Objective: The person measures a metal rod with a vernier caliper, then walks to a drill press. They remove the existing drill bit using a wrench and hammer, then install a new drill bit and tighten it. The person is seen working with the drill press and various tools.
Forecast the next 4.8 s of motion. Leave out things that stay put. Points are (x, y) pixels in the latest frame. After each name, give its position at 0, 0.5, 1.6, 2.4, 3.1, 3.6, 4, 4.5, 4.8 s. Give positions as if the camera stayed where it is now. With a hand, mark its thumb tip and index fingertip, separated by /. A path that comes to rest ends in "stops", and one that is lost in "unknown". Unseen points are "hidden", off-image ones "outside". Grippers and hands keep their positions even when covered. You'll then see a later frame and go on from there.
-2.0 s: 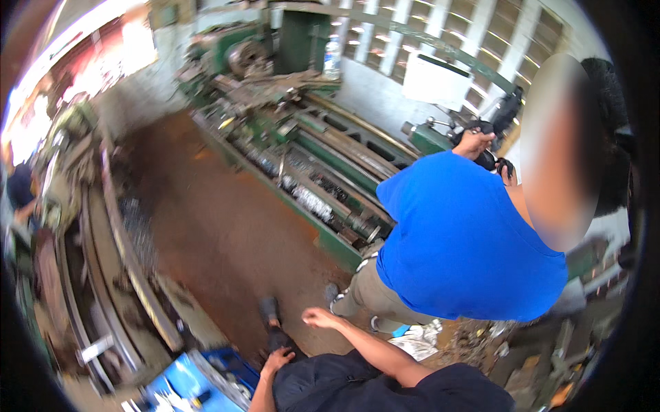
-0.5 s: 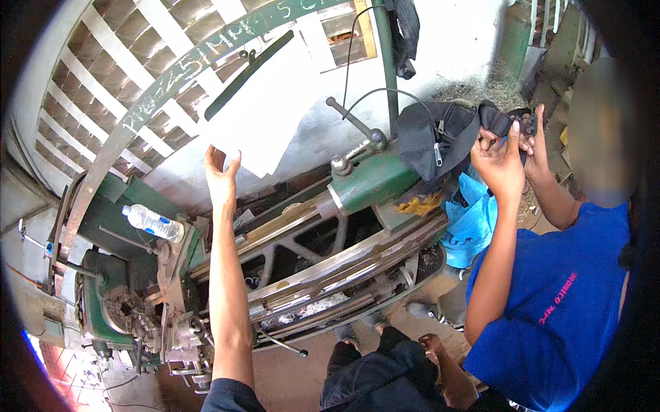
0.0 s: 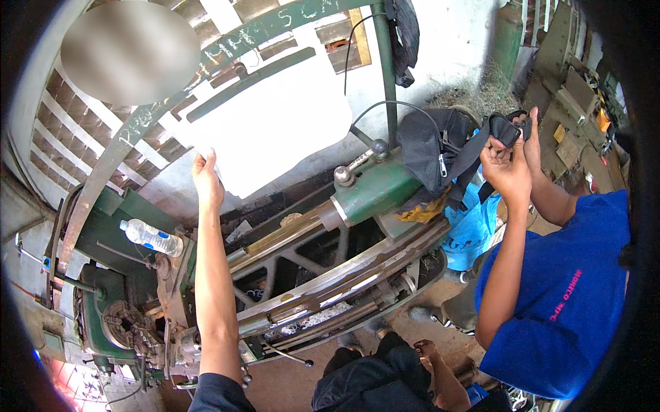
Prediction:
left hand: (211, 151)/(214, 143) (201, 175)/(198, 168) (443, 353)/(446, 350) (545, 275)/(543, 277) (566, 230)/(564, 233) (604, 193)/(604, 195) (625, 174)/(625, 176) (623, 163)/(623, 164) (623, 144)/(623, 145)
right hand: (415, 345)/(413, 346) (416, 350)/(416, 350) outside (534, 367)/(529, 366) (615, 248)/(613, 250) (627, 211)/(625, 212) (629, 199)/(627, 200) unknown

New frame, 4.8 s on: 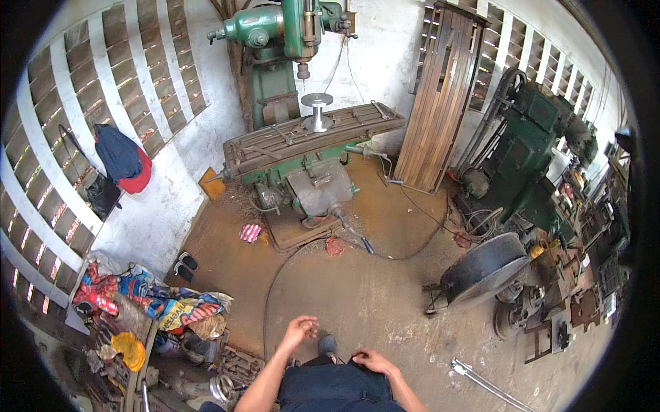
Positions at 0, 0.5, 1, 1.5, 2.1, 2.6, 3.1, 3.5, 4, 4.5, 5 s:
dark hook spanner: (251, 153) (251, 153) (258, 151) (260, 142) (303, 78) (313, 74) (320, 77) (307, 111) (292, 140) (287, 136) (300, 136)
left hand: (311, 324)/(316, 320) (285, 211)/(287, 209) (254, 176)/(255, 175) (245, 137)/(247, 136) (296, 84)/(293, 77) (299, 85)/(297, 79) (303, 80)/(295, 73) (309, 81)/(307, 79) (307, 81)/(304, 80) (291, 78)/(293, 75) (296, 74)/(298, 72)
right hand: (354, 359)/(355, 355) (325, 254)/(324, 252) (272, 169)/(274, 160) (270, 153)/(273, 144) (314, 91)/(318, 85) (327, 85)/(329, 80) (331, 88)/(333, 83) (314, 125)/(317, 123) (297, 151)/(298, 147) (290, 151)/(291, 142) (358, 249)/(369, 247)

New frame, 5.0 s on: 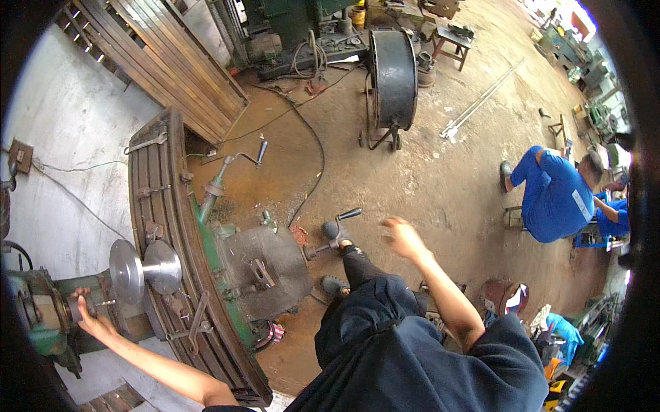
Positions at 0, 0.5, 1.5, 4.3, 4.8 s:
round steel collet chuck: (82, 307) (84, 324) (92, 325) (85, 311) (85, 311)
left hand: (82, 298)/(78, 291) (77, 319)/(77, 315) (101, 319)/(109, 334) (144, 288)/(146, 314) (410, 144)/(410, 150)
right hand: (385, 242)/(381, 226) (456, 231)/(454, 232) (256, 78)/(254, 80) unknown

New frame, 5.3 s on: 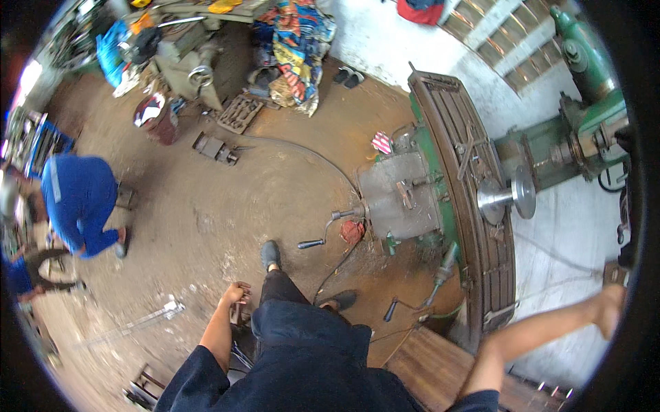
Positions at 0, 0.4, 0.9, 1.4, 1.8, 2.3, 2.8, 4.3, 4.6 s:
dark hook spanner: (466, 157) (468, 147) (469, 145) (531, 150) (552, 173) (547, 158) (550, 151) (531, 149) (532, 147)
left hand: (246, 289)/(249, 285) (160, 223)/(162, 219) (187, 172)/(190, 167) (333, 87)/(336, 89) (457, 100)/(462, 104) (544, 153)/(553, 164) (548, 156)/(555, 172) (517, 121)/(512, 138) (517, 100)/(514, 118)

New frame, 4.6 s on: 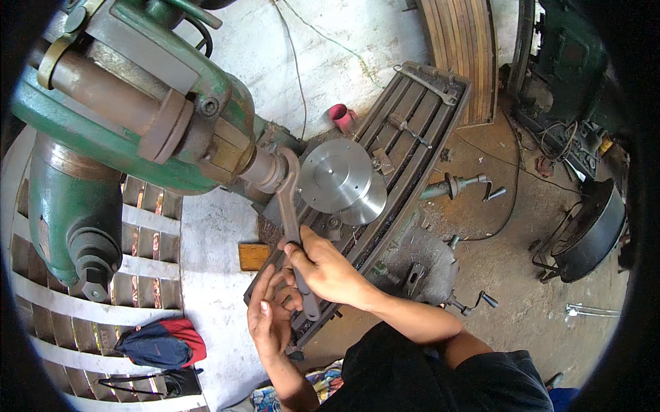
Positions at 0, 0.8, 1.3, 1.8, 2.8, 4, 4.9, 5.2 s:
dark hook spanner: (291, 227) (261, 229) (270, 233) (272, 233) (272, 236) (266, 233) stops
large silver combination wrench: (425, 84) (425, 84) (420, 83) (432, 88) (388, 272) (387, 268) (327, 237) (349, 240)
left hand: (263, 304)/(271, 267) (256, 296)/(247, 275) (256, 276)/(275, 277) (255, 270)/(276, 276) (259, 267)/(278, 267) (250, 267)/(245, 266) (244, 266)/(240, 265) (244, 264)/(239, 264)
right hand: (287, 250)/(289, 249) (328, 249)/(322, 242) (434, 100)/(442, 89) (452, 102)/(455, 103) (316, 275)/(328, 291) (297, 277)/(317, 281) (295, 267)/(311, 273) (289, 266)/(303, 270)

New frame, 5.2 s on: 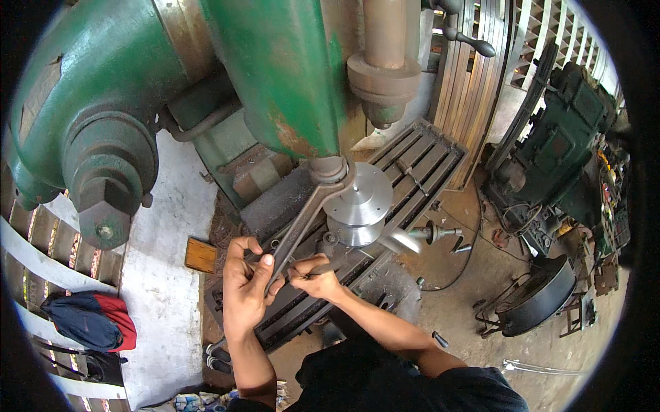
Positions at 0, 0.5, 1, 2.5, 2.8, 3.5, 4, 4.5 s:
dark hook spanner: (302, 221) (296, 222) (278, 210) (299, 294) (256, 295) (267, 285) hidden hidden
large silver combination wrench: (359, 254) (334, 249) (305, 240) (427, 154) (433, 169) stops
left hand: (269, 253)/(258, 252) (260, 245)/(252, 245) (237, 223)/(230, 224) (270, 317)/(261, 317) (257, 321)/(254, 325) (288, 317)/(277, 302) (333, 186)/(341, 189) (335, 190)/(340, 192)
right hand: (287, 269)/(301, 277) (282, 272)/(297, 275) (277, 275)/(297, 276) (432, 169)/(438, 159) (345, 191)/(339, 143) (319, 189)/(349, 138) (313, 188)/(342, 153) (318, 189)/(349, 157)

